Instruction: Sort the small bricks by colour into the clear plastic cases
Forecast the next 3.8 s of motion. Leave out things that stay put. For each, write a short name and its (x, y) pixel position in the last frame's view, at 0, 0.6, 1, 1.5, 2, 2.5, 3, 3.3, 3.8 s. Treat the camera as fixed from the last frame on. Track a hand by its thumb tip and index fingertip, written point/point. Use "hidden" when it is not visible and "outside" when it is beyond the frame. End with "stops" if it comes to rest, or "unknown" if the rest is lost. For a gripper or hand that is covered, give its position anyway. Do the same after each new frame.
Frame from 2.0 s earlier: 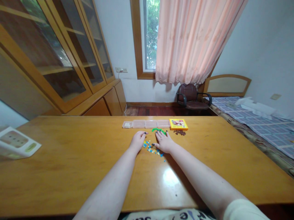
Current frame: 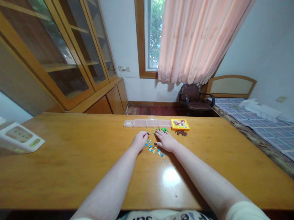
right hand: (155, 143)/(155, 133) (150, 140)/(151, 132) (160, 137)/(161, 130) (167, 145)/(162, 138) (165, 143)/(162, 136) (165, 145)/(161, 143) (163, 142)/(162, 133) (156, 139)/(156, 131) (157, 139)/(157, 130)

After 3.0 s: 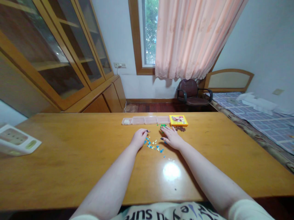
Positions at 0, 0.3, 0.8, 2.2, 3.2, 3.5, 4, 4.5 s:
left hand: (146, 132)/(150, 132) (146, 131)/(149, 132) (147, 132)/(149, 132) (146, 132)/(149, 132) (147, 132)/(149, 132) (146, 132)/(149, 132) (146, 133)/(148, 130) (159, 142)/(160, 133)
right hand: (162, 138)/(160, 129) (154, 136)/(155, 127) (155, 135)/(156, 127) (171, 119)/(165, 128) (178, 122)/(173, 132) (177, 120)/(171, 129) (172, 123)/(171, 127) (153, 147)/(154, 134)

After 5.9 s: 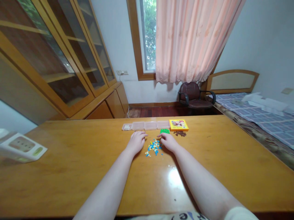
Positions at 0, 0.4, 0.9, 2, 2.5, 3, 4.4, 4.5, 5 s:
left hand: (144, 138)/(148, 136) (147, 144)/(153, 144) (145, 141)/(149, 142) (150, 144)/(152, 138) (148, 144)/(154, 143) (148, 144)/(153, 142) (148, 142)/(151, 137) (148, 142)/(151, 137) (150, 143)/(153, 138)
right hand: (162, 140)/(157, 137) (161, 140)/(157, 139) (160, 142)/(154, 140) (159, 140)/(155, 137) (160, 139)/(157, 139) (160, 138)/(159, 143) stops

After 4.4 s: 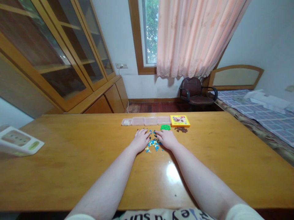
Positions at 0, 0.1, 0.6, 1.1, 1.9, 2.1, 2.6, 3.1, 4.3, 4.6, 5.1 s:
left hand: (149, 138)/(151, 133) (149, 138)/(151, 133) (151, 139)/(153, 134) (147, 138)/(153, 138) (149, 141)/(154, 140) (148, 139)/(153, 138) (148, 140)/(153, 143) (148, 139)/(153, 137) (147, 138)/(151, 139) stops
right hand: (156, 135)/(155, 132) (158, 133)/(157, 133) (158, 135)/(156, 133) (157, 135)/(156, 136) (158, 134)/(158, 139) (157, 135)/(158, 141) (155, 137)/(156, 140) (156, 136)/(156, 138) (155, 139)/(153, 141) stops

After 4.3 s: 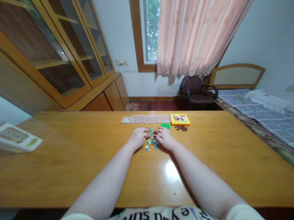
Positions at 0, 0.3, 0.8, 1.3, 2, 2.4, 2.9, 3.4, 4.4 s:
right hand: (155, 137)/(153, 139) (154, 138)/(152, 139) (154, 137)/(152, 139) (154, 138)/(152, 141) (155, 136)/(153, 139) (155, 136)/(153, 135) (152, 143)/(150, 142) (154, 139)/(152, 138) (153, 142)/(151, 141)

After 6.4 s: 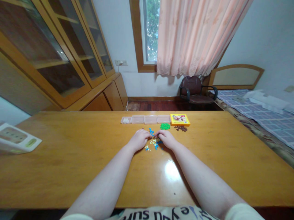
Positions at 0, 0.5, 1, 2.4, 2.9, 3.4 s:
right hand: (160, 136)/(155, 137) (160, 136)/(156, 137) (160, 136)/(155, 135) (161, 130)/(160, 135) (158, 132)/(157, 136) (162, 128)/(162, 136)

